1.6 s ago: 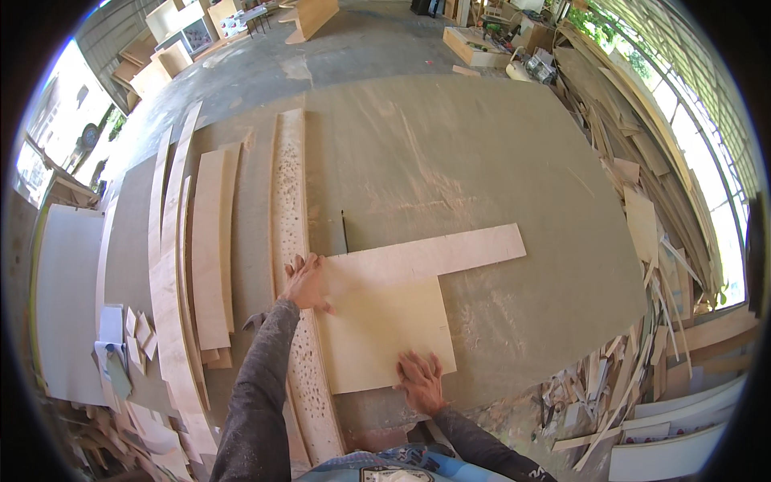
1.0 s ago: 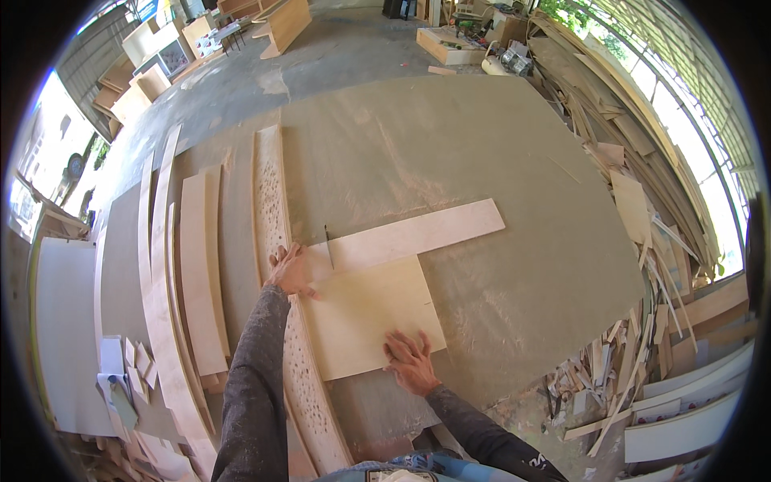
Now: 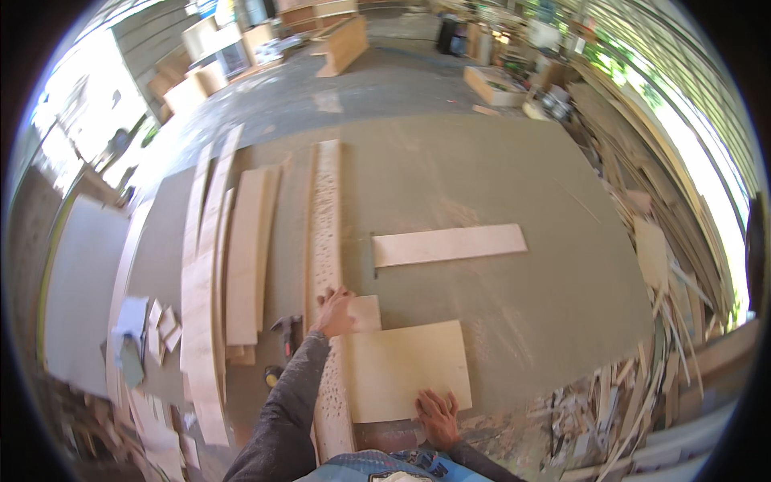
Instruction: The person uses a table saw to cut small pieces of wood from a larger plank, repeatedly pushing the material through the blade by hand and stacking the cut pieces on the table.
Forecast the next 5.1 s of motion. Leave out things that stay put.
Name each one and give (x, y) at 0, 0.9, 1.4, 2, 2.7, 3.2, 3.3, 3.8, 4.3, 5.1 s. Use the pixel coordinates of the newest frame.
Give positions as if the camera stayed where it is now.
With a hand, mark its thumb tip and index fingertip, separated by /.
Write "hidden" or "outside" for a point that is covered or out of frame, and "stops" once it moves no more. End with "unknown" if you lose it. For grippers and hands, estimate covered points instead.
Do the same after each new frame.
wide plywood push board: (408, 371) (411, 375) (413, 374) (413, 374) (412, 375) (413, 376) (413, 376) (413, 375) (409, 354) (407, 322)
pale plywood plank: (451, 245) (451, 245) (461, 249) (435, 308) (435, 308) (449, 308) (440, 307) (442, 308) (438, 287) (435, 258)
left hand: (356, 326)/(352, 297) (302, 347)/(294, 342) (343, 390)/(340, 383) (389, 386)/(386, 367) (377, 377)/(373, 347) (370, 349)/(372, 299) (363, 351)/(364, 301) (364, 353)/(363, 300) (359, 332)/(359, 279) (357, 299)/(357, 249)
right hand: (417, 421)/(417, 403) (461, 344)/(459, 337) (476, 263)/(471, 234) (455, 318)/(439, 298) (431, 308)/(428, 300) (442, 315)/(435, 302) (434, 333)/(432, 313) (415, 424)/(421, 403) (412, 404)/(418, 384) (408, 371)/(412, 349)

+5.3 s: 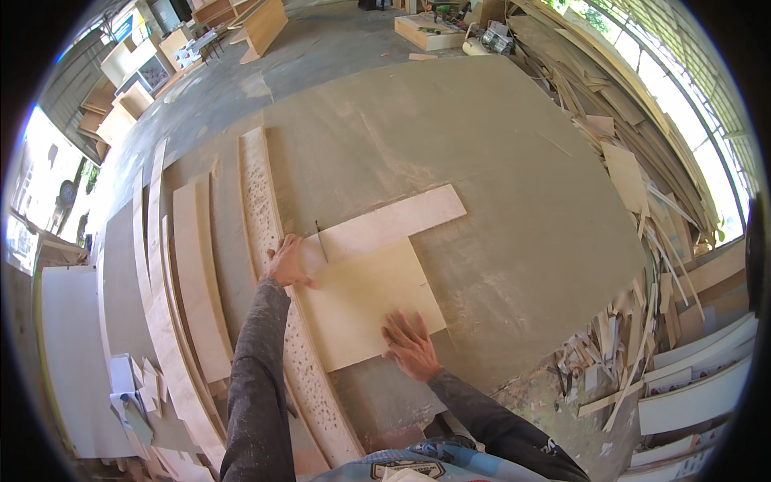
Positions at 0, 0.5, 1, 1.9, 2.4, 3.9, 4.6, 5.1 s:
wide plywood push board: (371, 304) (372, 309) (396, 362) (392, 367) (392, 367) (392, 367) (395, 363) (390, 358)
pale plywood plank: (382, 225) (391, 217) (391, 217) (389, 217) (413, 243) (378, 296) (387, 292) (384, 287)
small square plywood piece: (310, 254) (313, 258) (333, 310) (155, 394) stops
left hand: (316, 292)/(301, 240) (315, 296)/(300, 243) (335, 344)/(321, 293) (189, 408)/(192, 407) (264, 386)/(257, 379) (328, 350)/(307, 295) (339, 353)/(322, 295) (336, 349)/(316, 290)
right hand: (387, 354)/(385, 330) (391, 359)/(387, 335) (414, 409)/(412, 387) (420, 228)/(409, 194) (458, 256)/(448, 223) (430, 283)/(445, 260) (403, 413)/(405, 385) (399, 410)/(401, 383)

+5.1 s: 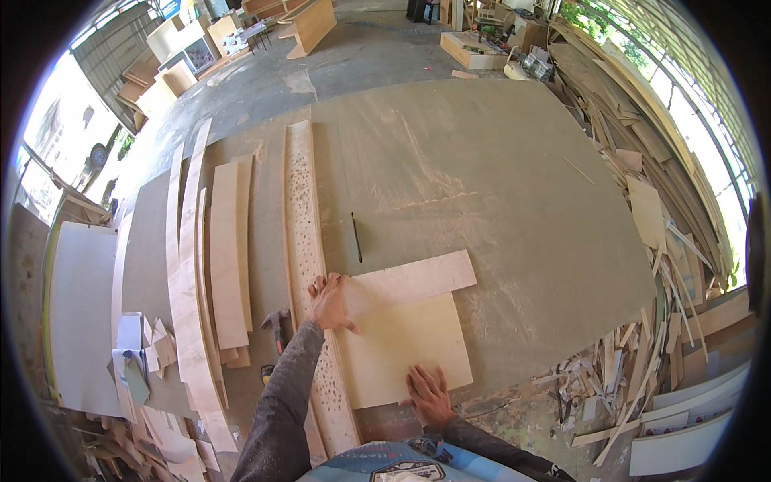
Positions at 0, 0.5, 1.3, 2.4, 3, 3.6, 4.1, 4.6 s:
wide plywood push board: (404, 351) (401, 330) (395, 298) (403, 345) stops
pale plywood plank: (408, 282) (404, 261) (402, 231) (408, 224) (401, 226) (407, 273) (380, 284) (386, 280)
small square plywood piece: hidden hidden (343, 243) (351, 289) (179, 340) stops
left hand: (353, 336)/(343, 278) (350, 313)/(340, 258) (344, 284)/(337, 230) (351, 303)/(342, 272) (187, 365)/(178, 373) (281, 372)/(270, 364) (330, 374)/(323, 364) (356, 327)/(345, 272)
right hand: (403, 403)/(410, 378) (398, 381)/(404, 356) (389, 350)/(394, 323) (402, 397)/(408, 375) (439, 236)/(433, 202) (460, 282)/(445, 245) (425, 284)/(418, 261) (419, 282)/(413, 263)

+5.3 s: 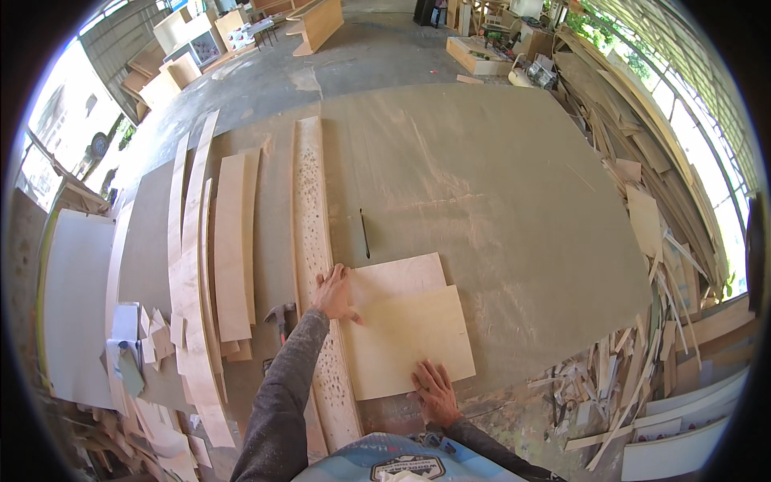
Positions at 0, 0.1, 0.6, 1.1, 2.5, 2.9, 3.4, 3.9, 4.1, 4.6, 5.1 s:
wide plywood push board: (408, 343) (408, 345) (405, 330) (401, 306) (406, 348) stops
pale plywood plank: (395, 280) (394, 280) (389, 266) (389, 241) (392, 226) (392, 226) (408, 230) (379, 285) stops
small square plywood piece: hidden hidden hidden (348, 248) (353, 292) (193, 296) (162, 318) stops
left hand: (356, 328)/(345, 270) (354, 330)/(345, 272) (345, 314)/(341, 260) (340, 289)/(338, 240) (348, 307)/(342, 281) (185, 316)/(189, 309) (252, 347)/(244, 342) (299, 350)/(292, 342) (316, 348)/(310, 340) (362, 323)/(350, 280) (358, 333)/(352, 274)
right hand: (410, 401)/(413, 376) (412, 396)/(412, 374) (408, 382)/(408, 362) (399, 358)/(401, 337) (411, 397)/(411, 380) (431, 254)/(431, 245) (439, 243)/(435, 225) (413, 296)/(410, 274) (407, 292)/(402, 275) (403, 287)/(404, 266) (410, 293)/(413, 275)

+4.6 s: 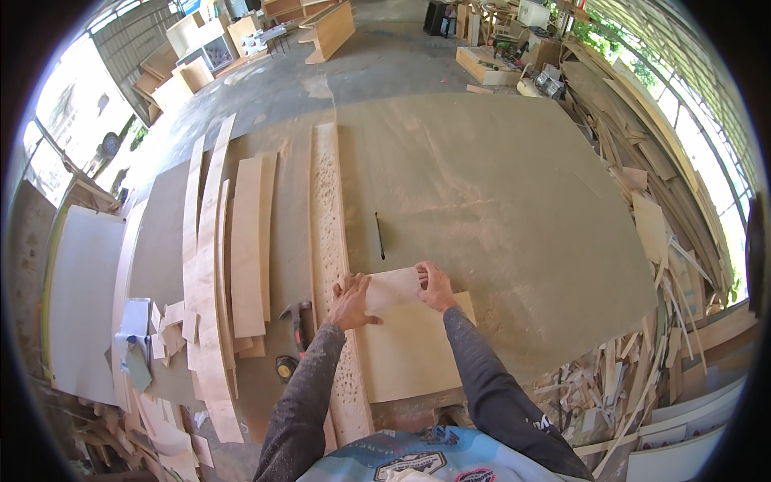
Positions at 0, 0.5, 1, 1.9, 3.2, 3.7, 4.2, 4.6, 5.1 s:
wide plywood push board: (419, 348) (419, 348) (422, 347) (416, 315) (421, 332) (416, 342) stops
pale plywood plank: (389, 288) (393, 288) (388, 288) (390, 255) (393, 231) (393, 231) (393, 233) (538, 207) hidden
small square plywood piece: hidden hidden hidden (362, 260) (370, 278) (350, 294) (171, 347) stops
left hand: (375, 323)/(365, 280) (371, 332)/(367, 275) (365, 331)/(357, 275) (360, 300)/(350, 246) (365, 314)/(355, 262) (336, 303)/(332, 295) (214, 381)/(211, 378) (236, 396)/(226, 395) (244, 372)/(209, 371)
right hand: (416, 289)/(417, 268) (423, 294)/(426, 277) (421, 398)/(420, 376) (413, 367)/(412, 347) (417, 385)/(418, 365) (437, 297)/(438, 287) (408, 251)/(406, 228) (525, 237)/(548, 218) (551, 338)/(558, 336)

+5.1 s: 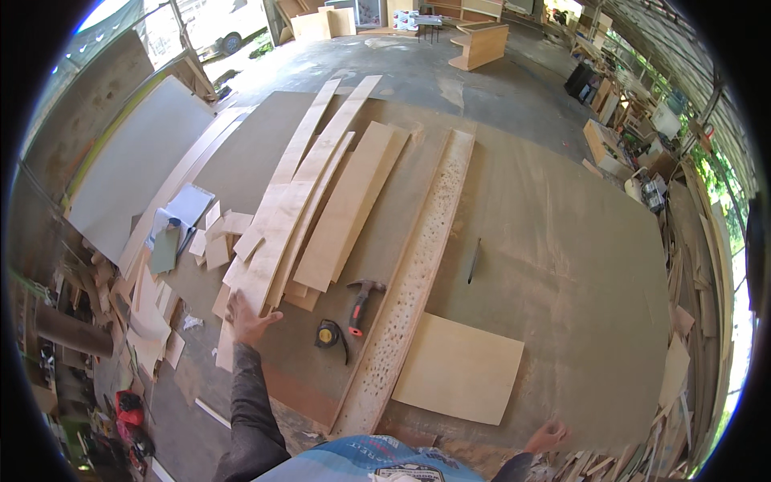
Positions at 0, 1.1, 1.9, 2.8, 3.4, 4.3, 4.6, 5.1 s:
wide plywood push board: (459, 369) (459, 369) (456, 368) (447, 386) (454, 388) (451, 389) stops
long pale plywood plank: (343, 205) (352, 204) (323, 176) (495, 248) (526, 339) (514, 341) stops
left hand: (276, 312)/(240, 292) (342, 271)/(309, 236) (305, 281)/(273, 250) (391, 358)/(380, 300) (450, 349)/(463, 330) (447, 363)/(443, 333) (435, 348)/(438, 319) (413, 350)/(431, 296)
right hand: (553, 423)/(559, 425) (537, 452)/(539, 452) (486, 342)/(515, 327) (504, 351)/(516, 342) (551, 351)/(552, 350) (519, 353)/(529, 351) (425, 432)/(445, 407) (427, 433)/(440, 411)

